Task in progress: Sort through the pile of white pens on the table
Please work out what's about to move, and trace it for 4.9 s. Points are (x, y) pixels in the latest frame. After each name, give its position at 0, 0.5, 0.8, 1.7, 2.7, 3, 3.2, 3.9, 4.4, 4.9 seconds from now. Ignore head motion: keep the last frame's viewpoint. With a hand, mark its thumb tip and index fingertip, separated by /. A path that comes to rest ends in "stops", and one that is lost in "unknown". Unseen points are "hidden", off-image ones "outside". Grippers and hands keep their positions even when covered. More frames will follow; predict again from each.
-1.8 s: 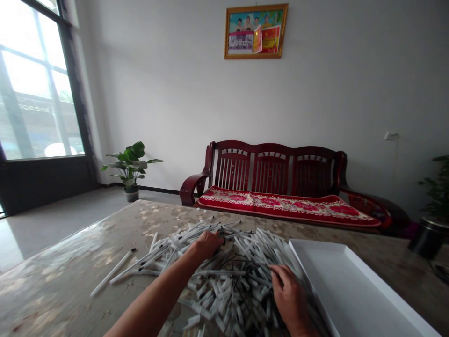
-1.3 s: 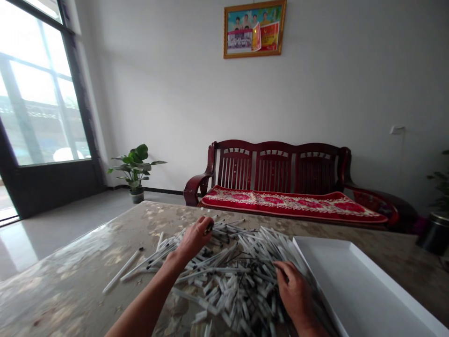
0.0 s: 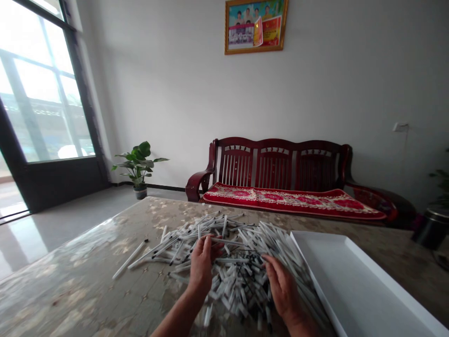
white pen: (219, 242) (243, 256) (243, 259) (249, 266) stops
left hand: (212, 234)/(213, 237) (239, 250)/(240, 250) (238, 254)/(240, 254) (247, 267)/(247, 268) (246, 267)/(246, 267) stops
right hand: (269, 264)/(262, 258) (261, 267)/(255, 267) (263, 265)/(257, 264) (262, 266)/(260, 270) (262, 266)/(260, 266) (262, 265)/(260, 270) (263, 265)/(260, 263) (262, 264)/(259, 267) (264, 266)/(260, 262) (265, 264)/(262, 266)

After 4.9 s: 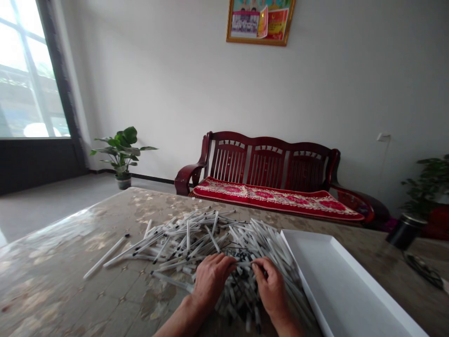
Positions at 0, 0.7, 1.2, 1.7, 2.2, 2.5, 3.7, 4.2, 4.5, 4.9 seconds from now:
white pen: (239, 264) (235, 255) (223, 245) (288, 246) hidden hidden hidden hidden hidden hidden
white pen: hidden hidden hidden hidden (213, 229) (242, 254) (230, 255) (232, 259) stops
left hand: (235, 262)/(234, 264) (231, 259)/(233, 259) (221, 249)/(222, 247) (197, 249)/(202, 245) (207, 239)/(209, 232) (229, 263)/(236, 258) (233, 254)/(232, 253) (238, 259)/(233, 259) stops
right hand: (256, 263)/(252, 265) (280, 254)/(277, 251) (271, 257)/(269, 253) (290, 252)/(292, 248) (261, 262)/(256, 257) (261, 257)/(255, 251) (258, 261)/(252, 254) (252, 263)/(248, 277) (252, 262)/(251, 277) (251, 263)/(249, 273)

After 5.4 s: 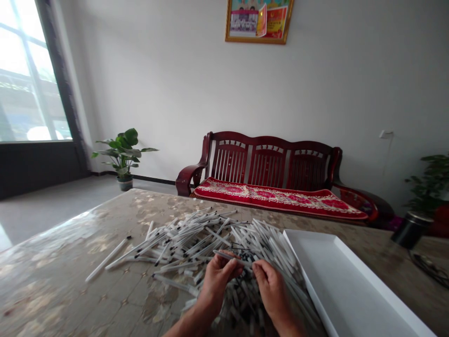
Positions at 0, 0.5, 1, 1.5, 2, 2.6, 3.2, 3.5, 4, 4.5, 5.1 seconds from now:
white pen: (234, 259) (233, 258) (233, 257) (232, 257) (227, 252) (213, 246) (223, 251) (236, 261) (287, 247) hidden hidden
left hand: (238, 259)/(233, 260) (238, 258)/(232, 258) (237, 258)/(232, 258) (236, 255)/(231, 258) (231, 251)/(227, 255) (222, 243)/(216, 247) (233, 251)/(228, 252) (243, 261)/(237, 259) (205, 250)/(209, 248) (209, 249)/(214, 244) (236, 257)/(231, 255)
right hand: (254, 264)/(251, 271) (253, 265)/(250, 264) (253, 263)/(250, 260) (254, 263)/(250, 262) (254, 261)/(251, 255) (265, 258)/(264, 259) (270, 259)/(267, 255) (250, 266)/(248, 264) (288, 252)/(290, 249) (268, 258)/(266, 254) (253, 266)/(250, 281)

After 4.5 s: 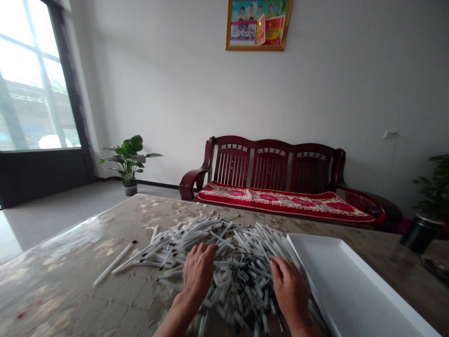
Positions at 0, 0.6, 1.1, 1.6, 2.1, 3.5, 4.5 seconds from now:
white pen: hidden (234, 260) (236, 263) (236, 263) (230, 259) (240, 267) hidden
left hand: (212, 254)/(218, 248) (239, 261)/(234, 259) (240, 261)/(234, 263) (241, 261)/(235, 264) (236, 256)/(230, 261) (246, 268)/(239, 266) (203, 249)/(207, 244)
right hand: (272, 263)/(269, 258) (257, 270)/(254, 286) (257, 268)/(252, 273) (256, 267)/(252, 272) (257, 267)/(253, 266) (254, 272)/(248, 266) (281, 260)/(278, 256)

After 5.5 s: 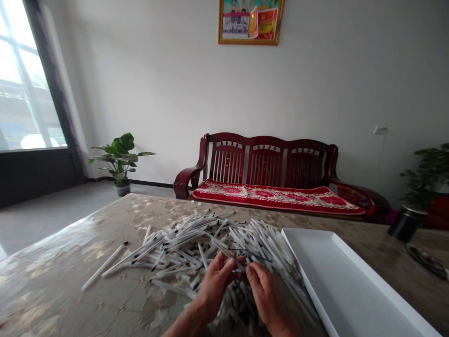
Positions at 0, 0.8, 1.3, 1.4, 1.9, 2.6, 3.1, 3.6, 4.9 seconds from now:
white pen: (229, 256) (231, 259) (231, 260) (230, 260) (230, 259) (230, 260) (227, 258) (206, 247) hidden
left hand: (236, 259)/(236, 258) (232, 257)/(229, 258) (233, 258)/(230, 259) (233, 258)/(230, 259) (233, 258)/(230, 258) (233, 257)/(230, 260) (230, 254)/(227, 258) (213, 243)/(209, 246) (211, 254)/(207, 253)
right hand: (247, 265)/(244, 279) (251, 263)/(246, 267) (252, 262)/(247, 267) (251, 263)/(247, 266) (250, 265)/(247, 261) (251, 263)/(246, 268) (251, 263)/(247, 261) (278, 251)/(278, 251) (278, 255)/(275, 251)

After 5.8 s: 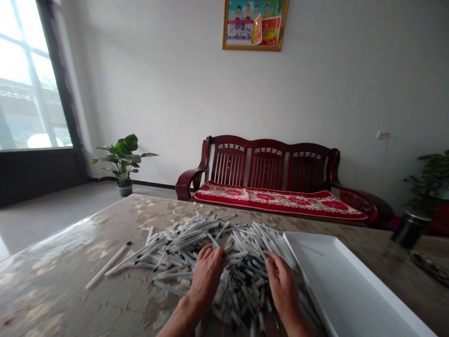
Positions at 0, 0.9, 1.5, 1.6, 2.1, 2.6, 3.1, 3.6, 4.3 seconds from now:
white pen: (227, 244) (225, 252) (288, 244) (279, 249) hidden hidden hidden hidden hidden
white pen: hidden hidden hidden hidden hidden hidden (240, 247) (242, 264) (242, 265)
left hand: (225, 260)/(226, 261) (241, 264)/(239, 263) (214, 255)/(218, 251) (210, 258)/(214, 254) (217, 261)/(215, 264) (219, 257)/(219, 259) (225, 258)/(227, 260) (227, 261)/(227, 267) (226, 261)/(225, 268)
right hand: (268, 260)/(264, 254) (248, 269)/(242, 281) (286, 255)/(283, 257) (285, 256)/(282, 256) (270, 260)/(266, 257) (268, 260)/(263, 258) (264, 261)/(257, 272) (260, 263)/(257, 266) (261, 263)/(258, 263)

